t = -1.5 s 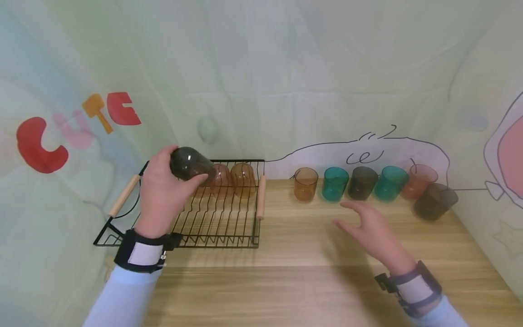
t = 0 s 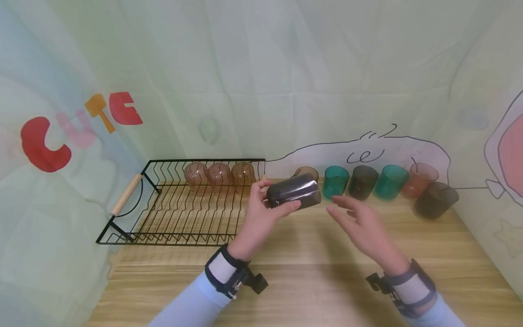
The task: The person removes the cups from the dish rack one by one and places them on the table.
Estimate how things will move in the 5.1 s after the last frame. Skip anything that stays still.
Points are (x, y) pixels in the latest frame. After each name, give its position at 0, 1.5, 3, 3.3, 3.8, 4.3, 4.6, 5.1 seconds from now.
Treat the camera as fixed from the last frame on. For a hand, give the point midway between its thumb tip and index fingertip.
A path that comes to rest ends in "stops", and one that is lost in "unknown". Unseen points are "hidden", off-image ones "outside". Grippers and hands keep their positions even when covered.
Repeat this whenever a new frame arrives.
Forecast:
dark gray translucent cup: (294, 193) (306, 200) (365, 186) (382, 188) (400, 198) (403, 202) stops
left hand: (276, 191) (298, 206) (247, 184) (237, 185) (232, 189) (231, 191) (231, 193) (213, 181)
right hand: (319, 201) (303, 196) (359, 183) (376, 186) (391, 194) (395, 197) (396, 198) (399, 198)

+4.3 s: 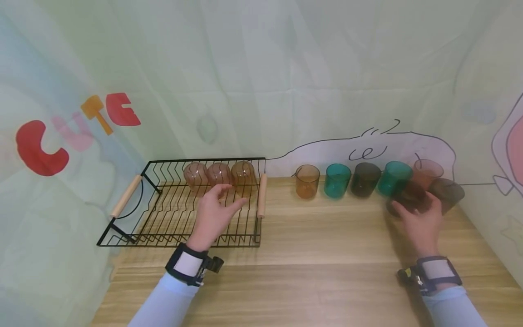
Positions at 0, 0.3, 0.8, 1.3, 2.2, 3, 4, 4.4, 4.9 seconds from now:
pink translucent cup: (196, 176) (196, 176) (196, 176) (196, 176) (196, 176) (194, 179) (213, 167) (250, 184) (288, 196)
left hand: (231, 192) (232, 194) (212, 182) (177, 171) (193, 173) (188, 177) (205, 159) (238, 176) (270, 187)
right hand: (398, 195) (400, 195) (402, 196) (387, 187) (320, 218) (323, 211) (328, 207) (327, 205) (321, 204)

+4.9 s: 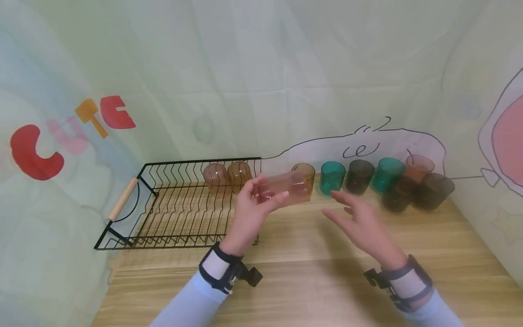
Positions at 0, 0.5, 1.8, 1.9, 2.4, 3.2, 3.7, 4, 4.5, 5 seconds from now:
pink translucent cup: (283, 189) (299, 195) (309, 203) (308, 204) (316, 202) (363, 190) (367, 195) stops
left hand: (266, 185) (283, 192) (299, 209) (299, 210) (298, 210) (244, 183) (234, 192) (233, 194) stops
right hand: (316, 200) (308, 198) (304, 199) (303, 201) (310, 200) (355, 190) (358, 193) stops

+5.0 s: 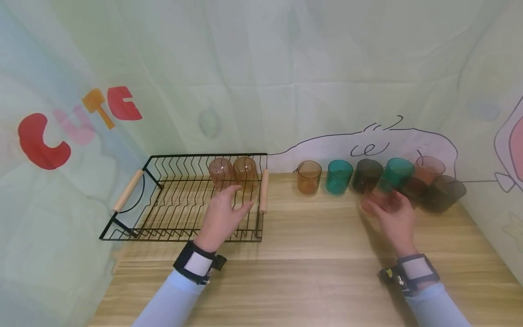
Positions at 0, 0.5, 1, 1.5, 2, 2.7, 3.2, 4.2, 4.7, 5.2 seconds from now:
pink translucent cup: (221, 172) (221, 172) (221, 172) (221, 172) (221, 172) (223, 173) (218, 175) (253, 167) (291, 185) (305, 194)
left hand: (238, 194) (233, 189) (220, 173) (216, 169) (221, 169) (218, 169) (208, 172) (236, 166) (273, 186) (288, 193)
right hand: (368, 195) (373, 195) (361, 186) (319, 203) (305, 214) (300, 222) (306, 218) (315, 207) (310, 202) (306, 200)

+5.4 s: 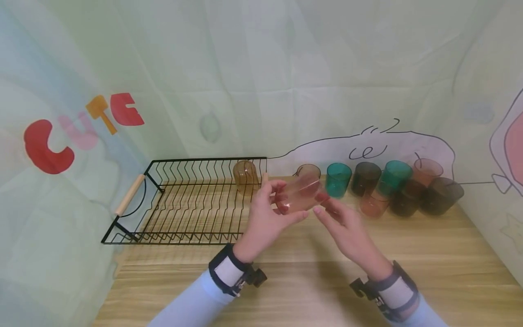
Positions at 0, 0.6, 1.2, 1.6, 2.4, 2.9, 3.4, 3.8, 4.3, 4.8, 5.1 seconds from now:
pink translucent cup: (298, 195) (301, 200) (307, 206) (310, 202) (344, 194) (345, 198) stops
left hand: (288, 196) (295, 206) (298, 211) (297, 206) (261, 192) (255, 194) (254, 196) (253, 196) (251, 195) (239, 185) (234, 175)
right hand: (305, 202) (304, 198) (301, 202) (305, 198) (336, 192) (335, 195) (336, 196) (337, 196) (337, 196) (347, 195) (339, 191)

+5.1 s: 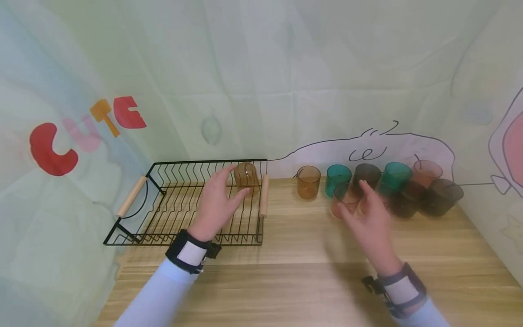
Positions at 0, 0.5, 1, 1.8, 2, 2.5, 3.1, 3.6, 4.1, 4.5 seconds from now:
amber translucent cup: (247, 176) (247, 176) (247, 176) (250, 177) (248, 177) (244, 182) (254, 169) (279, 180) (296, 189) (300, 192)
left hand: (234, 177) (241, 178) (244, 179) (241, 178) (236, 177) (232, 183) (241, 169) (263, 180) (276, 189) (281, 194)
right hand: (338, 193) (301, 209) (287, 221) (289, 223) (292, 221) (297, 215) (305, 206) (306, 203) (302, 202) (303, 199)

